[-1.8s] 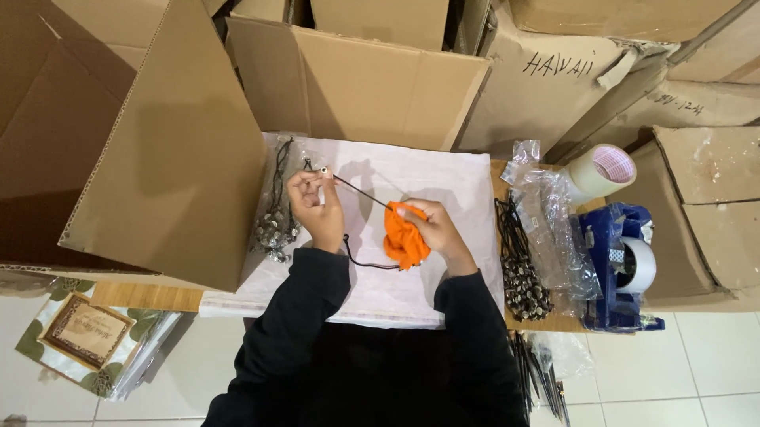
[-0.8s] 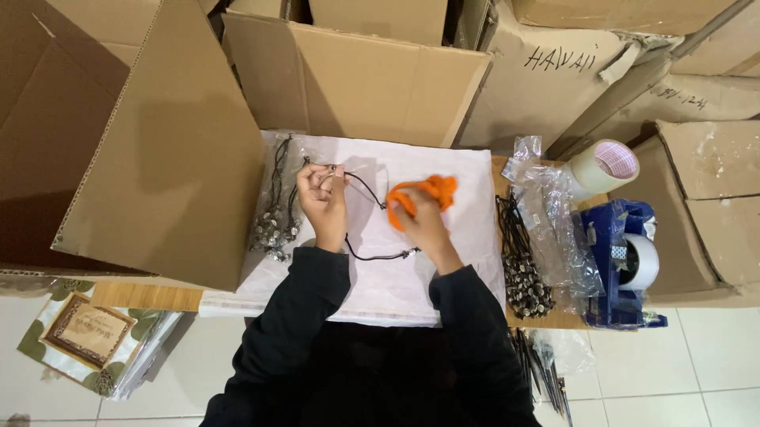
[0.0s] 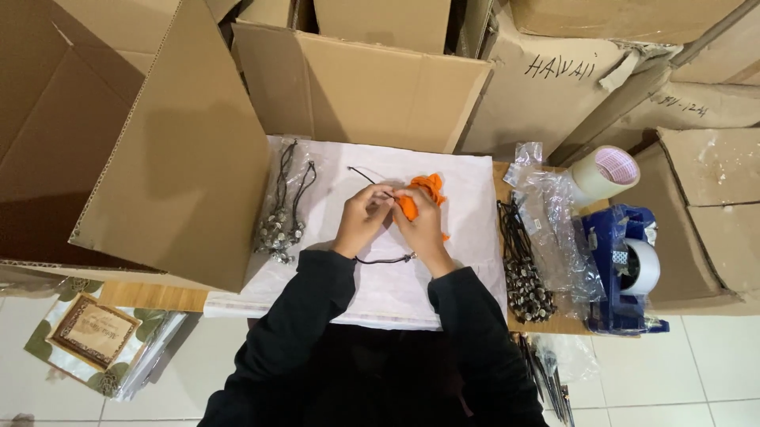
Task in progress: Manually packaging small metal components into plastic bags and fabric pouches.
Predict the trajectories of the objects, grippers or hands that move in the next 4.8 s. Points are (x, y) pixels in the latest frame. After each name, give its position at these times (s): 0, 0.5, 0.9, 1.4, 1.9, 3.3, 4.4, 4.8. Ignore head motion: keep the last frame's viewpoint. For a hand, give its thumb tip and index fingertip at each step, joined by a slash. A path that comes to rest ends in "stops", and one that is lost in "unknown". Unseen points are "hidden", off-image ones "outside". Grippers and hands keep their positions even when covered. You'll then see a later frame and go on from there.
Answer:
orange cloth: (418, 195) (423, 210) (446, 192) (409, 198) (398, 208) (399, 213) (400, 218) (399, 220)
black cord necklace with metal beads: (395, 216) (397, 215) (402, 221) (401, 227) (402, 229) (402, 232) stops
right hand: (393, 202)/(396, 192) (442, 196)/(432, 181) (485, 193)/(485, 171) (400, 200)/(395, 192) (406, 199)/(401, 199) (404, 199)/(402, 192) (399, 201)/(400, 200) (395, 202)/(397, 199)

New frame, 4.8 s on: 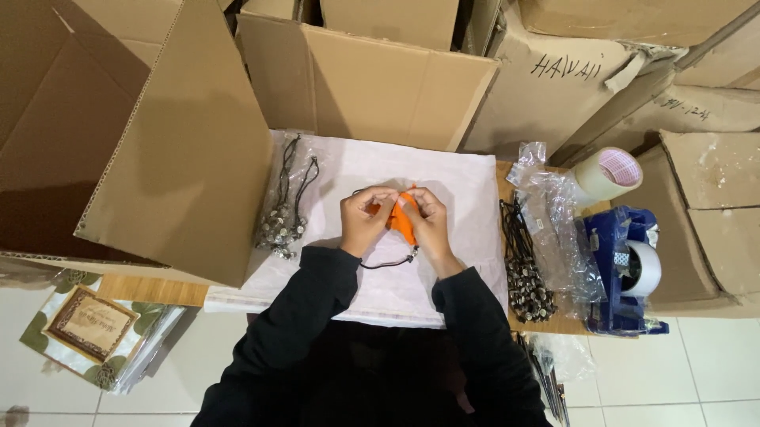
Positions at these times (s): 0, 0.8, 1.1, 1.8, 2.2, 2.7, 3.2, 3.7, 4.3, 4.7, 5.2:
orange cloth: (403, 217) (402, 218) (416, 209) (397, 211) (399, 218) (398, 222) (393, 225) (393, 226) (388, 223) (393, 225) (418, 202)
black cord necklace with metal beads: (405, 232) (407, 235) (415, 222) (404, 230) (406, 232) (392, 203) (393, 201) (396, 200) (387, 199) (392, 199) (399, 219)
left hand: (394, 197)/(398, 192) (397, 201)/(402, 196) (394, 197)/(398, 191) (396, 196)/(391, 183) (397, 193)/(392, 183) (386, 187)/(380, 180) (388, 190)/(381, 184) (388, 189)/(380, 185) (380, 184)/(368, 181) (391, 192)/(381, 188) (377, 185)/(364, 184)
right hand: (399, 199)/(401, 196) (415, 194)/(411, 205) (444, 184)/(441, 192) (397, 206)/(394, 195) (401, 203)/(399, 201) (396, 206)/(392, 192) (405, 201)/(395, 207) (411, 200)/(402, 203) (389, 210)/(391, 191) (411, 200)/(407, 219) (445, 186)/(436, 181)

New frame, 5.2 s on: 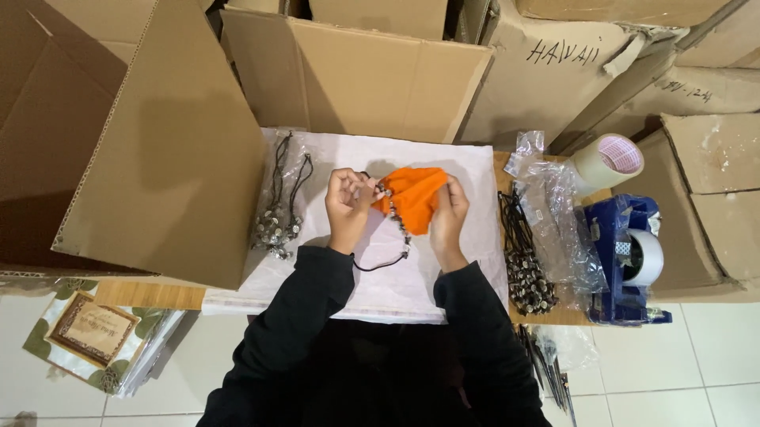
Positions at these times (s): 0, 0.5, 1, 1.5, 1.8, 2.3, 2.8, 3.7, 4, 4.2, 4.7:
orange cloth: (413, 197) (386, 219) (397, 216) (439, 182) (440, 161) (418, 184) (419, 188) (418, 177) (406, 196) (410, 197) (415, 186)
black cord necklace with metal beads: (394, 215) (380, 195) (393, 185) (424, 171) (417, 160) (413, 161) (415, 171) (413, 166) (411, 162) (416, 164) (413, 168)
left hand: (371, 181)/(357, 180) (369, 179)/(354, 179) (381, 175)/(383, 166) (417, 148)/(399, 114) (416, 149)/(400, 116) (415, 162)/(407, 130) (416, 157)/(405, 128) (411, 156)/(397, 130) (410, 154)/(396, 126) (415, 158)/(402, 128) (403, 151)/(388, 121)
right hand: (440, 179)/(431, 175) (390, 197)/(380, 197) (413, 190)/(409, 180) (467, 168)/(472, 165) (459, 150)/(470, 142) (428, 168)/(419, 172) (426, 162)/(415, 163) (429, 165)/(429, 152) (423, 174)/(412, 179) (433, 173)/(421, 181) (436, 165)/(426, 160)

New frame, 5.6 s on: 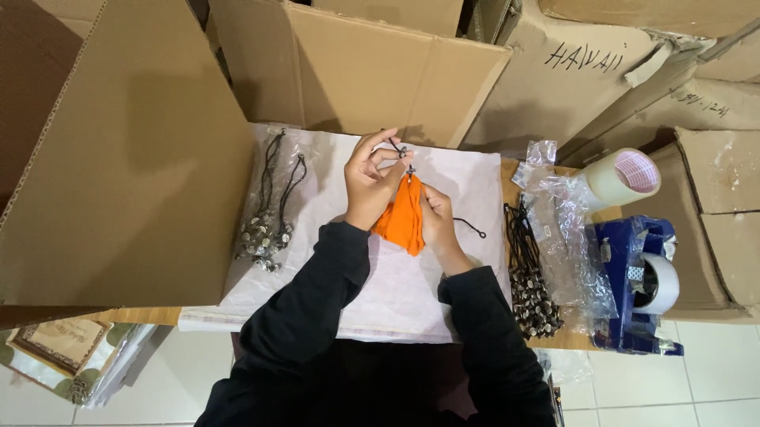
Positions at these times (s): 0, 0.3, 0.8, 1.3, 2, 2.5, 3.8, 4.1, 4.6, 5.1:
orange cloth: (403, 216) (402, 214) (408, 208) (408, 212) (405, 212) (406, 212) (418, 198) (414, 201) (421, 193) (429, 202)
left hand: (407, 159)/(394, 127) (406, 158)/(391, 126) (415, 164)/(401, 131) (412, 165)/(404, 135) (398, 152)/(380, 124) (407, 159)/(394, 129) (432, 177)/(431, 155) (423, 168)/(427, 153) (412, 159)/(415, 151) (409, 161)/(410, 149)
right hand: (418, 187)/(406, 196) (419, 183)/(408, 192) (412, 185)/(410, 172) (421, 179)/(408, 195) (414, 180)/(405, 179) (413, 188)/(405, 181) (438, 182)/(424, 190) (434, 184)/(421, 195) (443, 175)/(427, 173) (445, 172)/(443, 166)

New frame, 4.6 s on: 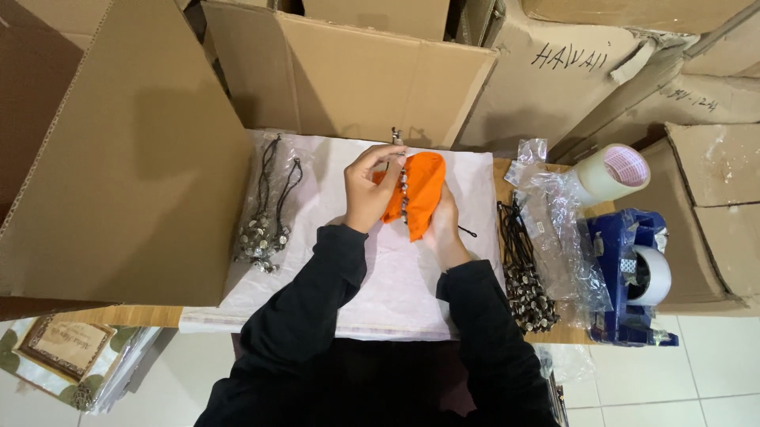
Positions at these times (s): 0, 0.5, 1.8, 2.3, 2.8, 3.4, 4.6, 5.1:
orange cloth: (414, 192) (422, 200) (408, 216) (411, 206) (402, 217) stops
black cord necklace with metal beads: (403, 184) (405, 178) (408, 173) (395, 175) (397, 172) (404, 174) (404, 166) (403, 165)
right hand: (435, 174)/(420, 172) (436, 171)/(435, 165) (421, 182)/(414, 204) (427, 174)/(423, 175) (391, 195)/(398, 175) (406, 182)/(400, 178) stops

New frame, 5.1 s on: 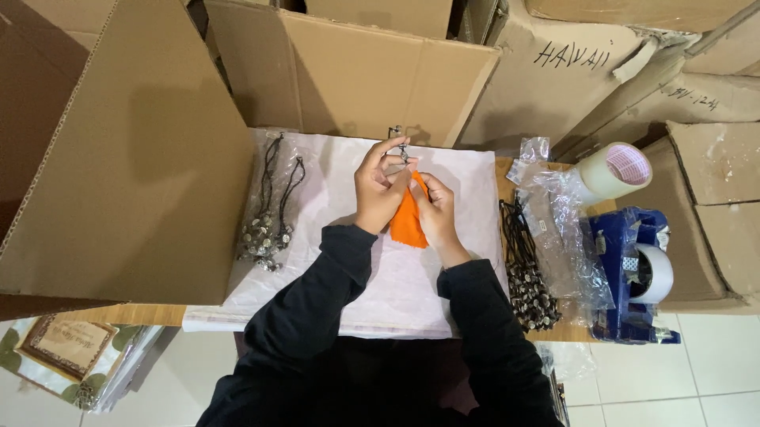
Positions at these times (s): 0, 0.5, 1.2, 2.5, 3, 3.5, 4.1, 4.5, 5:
black cord necklace with metal beads: (407, 164) (409, 174) (407, 167) (395, 175) (395, 177) (395, 177) (401, 170) (424, 173) (420, 171)
left hand: (409, 169)/(404, 138) (415, 166)/(402, 136) (410, 167)/(401, 144) (396, 156)/(387, 134) (398, 159)/(381, 135) (391, 157)/(375, 136) (397, 151)/(372, 127) (418, 176)/(425, 171) (419, 173)/(423, 172)
right hand: (412, 181)/(405, 178) (426, 174)/(426, 173) (419, 179)/(405, 187) (396, 188)/(390, 206) (400, 183)/(392, 201) (401, 182)/(391, 195) (408, 182)/(399, 185) (435, 169)/(422, 188) (427, 170)/(415, 188)

